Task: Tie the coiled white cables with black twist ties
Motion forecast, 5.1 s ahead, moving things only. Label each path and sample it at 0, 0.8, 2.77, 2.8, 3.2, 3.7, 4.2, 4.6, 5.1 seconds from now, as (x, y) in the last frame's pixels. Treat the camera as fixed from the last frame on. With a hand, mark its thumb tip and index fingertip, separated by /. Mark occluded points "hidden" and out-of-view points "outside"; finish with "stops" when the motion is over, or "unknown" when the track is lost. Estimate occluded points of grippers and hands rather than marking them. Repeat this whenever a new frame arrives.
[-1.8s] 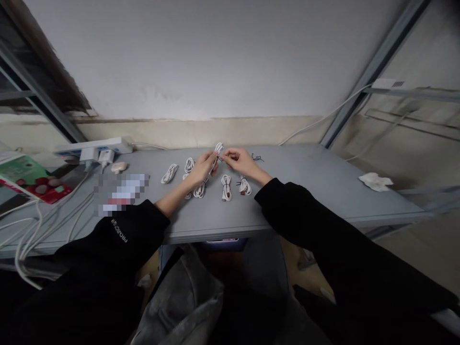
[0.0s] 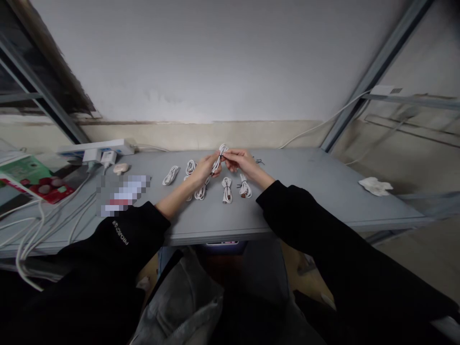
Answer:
coiled white cable: (219, 159) (216, 149) (208, 154) (208, 154) (215, 158) (219, 164) stops
black twist tie: (221, 156) (221, 156) (258, 154) (257, 154) (257, 161) hidden hidden hidden hidden
left hand: (221, 146)/(222, 162) (218, 150)/(216, 158) (212, 154)/(213, 148) (213, 154)/(214, 149) (223, 166)/(221, 157) (224, 174)/(220, 158) (221, 171)/(220, 169) (222, 168)/(221, 170) (222, 161)/(222, 164)
right hand: (222, 152)/(222, 161) (222, 154)/(224, 163) (264, 148)/(264, 154) (264, 148)/(263, 154) (261, 157)/(260, 162) (253, 155)/(256, 152) (230, 165)/(230, 162) (233, 164)/(233, 164) (236, 160)/(234, 158)

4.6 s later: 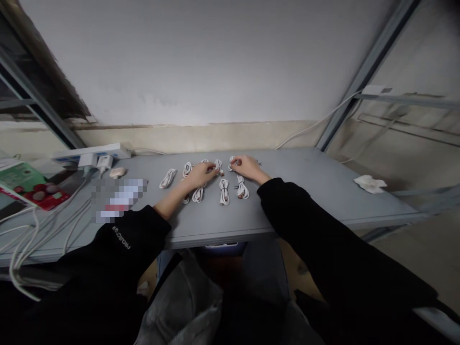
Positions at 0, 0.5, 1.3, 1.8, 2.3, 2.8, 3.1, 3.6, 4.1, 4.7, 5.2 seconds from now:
coiled white cable: (232, 164) (233, 160) (215, 155) (216, 158) (214, 163) (216, 159) (215, 159) (215, 160) (218, 160) (215, 158) (219, 160)
left hand: (219, 169)/(218, 171) (219, 163)/(219, 165) (215, 157)/(218, 165) (216, 156)/(214, 168) (213, 156)/(212, 171) (213, 156)/(213, 169) (213, 155)/(213, 167) (214, 150)/(215, 168) (216, 156)/(211, 170) (214, 155)/(213, 166) (218, 152)/(213, 170)
right hand: (230, 166)/(230, 165) (233, 161)/(231, 160) (221, 159)/(217, 154) (219, 161)/(219, 164) (219, 164)/(219, 163) (219, 164)/(220, 165) (218, 166)/(222, 173) (218, 163)/(220, 170) (219, 163)/(219, 166) (218, 165)/(219, 170) (220, 161)/(221, 163)

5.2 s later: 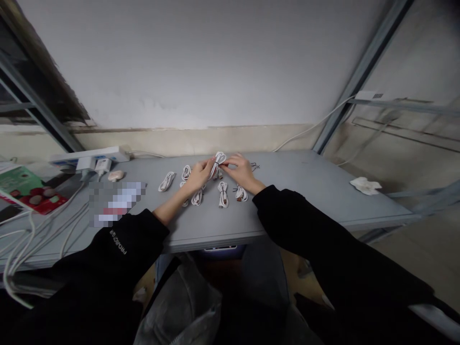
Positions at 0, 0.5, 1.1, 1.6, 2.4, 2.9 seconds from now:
coiled white cable: (218, 163) (222, 165) (211, 161) (208, 160) (224, 163) (244, 160)
black twist tie: (220, 165) (227, 157) (257, 163) hidden hidden hidden
left hand: (217, 156)/(212, 173) (223, 164)/(214, 177) (214, 157)/(210, 170) (212, 160)/(209, 167) (223, 171)/(221, 165) (218, 166)/(215, 158)
right hand: (219, 164)/(220, 166) (231, 156)/(229, 160) (261, 167)/(259, 165) (260, 171)/(259, 169) (218, 159)/(224, 163) (246, 150)/(248, 155)

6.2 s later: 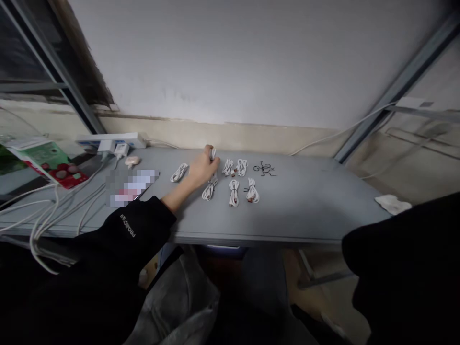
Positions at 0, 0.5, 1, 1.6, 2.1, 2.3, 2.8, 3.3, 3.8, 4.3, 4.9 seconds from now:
coiled white cable: (213, 156) (216, 161) (231, 164) (237, 163) (238, 162) (239, 162) (239, 161) (237, 165) (239, 163) (236, 162) (233, 162)
left hand: (217, 160)/(213, 150) (223, 160)/(221, 153) (236, 157)/(237, 162) (241, 164)/(240, 169) (243, 164)/(242, 166) (241, 165)/(241, 163) (238, 164)/(239, 171) (239, 165)/(240, 169) (237, 167)/(238, 164) (235, 162)/(236, 164) (234, 160)/(236, 162)

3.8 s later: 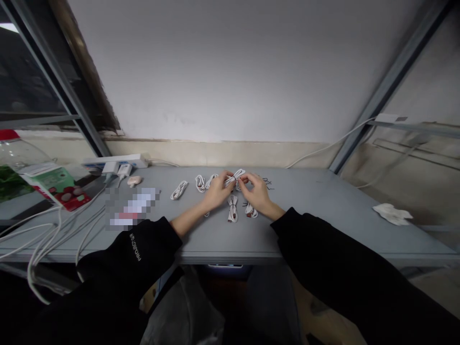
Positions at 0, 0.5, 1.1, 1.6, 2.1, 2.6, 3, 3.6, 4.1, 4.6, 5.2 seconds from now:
coiled white cable: (236, 177) (233, 177) (230, 177) (232, 176) (230, 173) (228, 173) (229, 175) (200, 184) (193, 210) stops
coiled white cable: (206, 214) (206, 214) (206, 214) (206, 214) (206, 214) (206, 214) (206, 214) (206, 214) (206, 214) (206, 214) (210, 203)
black twist tie: (236, 179) (237, 177) (238, 175) (239, 176) (238, 175) (238, 174) (249, 165) (255, 170) (260, 177) hidden hidden
left hand: (234, 181)/(235, 178) (232, 176)/(233, 179) (231, 174)/(232, 177) (234, 181)/(233, 173) (230, 175)/(231, 174) (230, 171)/(230, 173) (231, 176)/(236, 173) (213, 168)/(206, 179) (213, 188)/(206, 192) (217, 190)/(205, 195) (223, 201)/(208, 199)
right hand: (239, 180)/(239, 183) (240, 178)/(240, 182) (243, 174)/(244, 177) (243, 178)/(244, 182) (244, 175)/(245, 180) (246, 173)/(247, 176) (256, 168)/(257, 171) (263, 172)/(262, 175) (268, 178)/(266, 180) (264, 181)/(266, 181) (263, 178)/(266, 176)

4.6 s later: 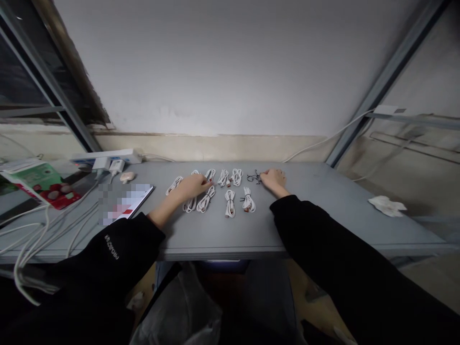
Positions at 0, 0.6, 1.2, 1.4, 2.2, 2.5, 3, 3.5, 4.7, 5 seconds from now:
coiled white cable: (206, 199) (206, 199) (220, 184) (224, 186) (227, 183) (227, 181) (227, 178) stops
left hand: (214, 185)/(201, 190) (220, 196)/(205, 195) (223, 168)/(216, 180) (227, 169)/(222, 182) (231, 176)/(227, 177) (230, 172)/(230, 175) (233, 177)/(229, 177) (233, 174)/(232, 178) stops
right hand: (262, 175)/(263, 176) (261, 172)/(263, 171) (236, 174)/(237, 176) (226, 187)/(230, 186) (232, 178)/(231, 183) (231, 177)/(231, 182) (234, 175)/(232, 179) stops

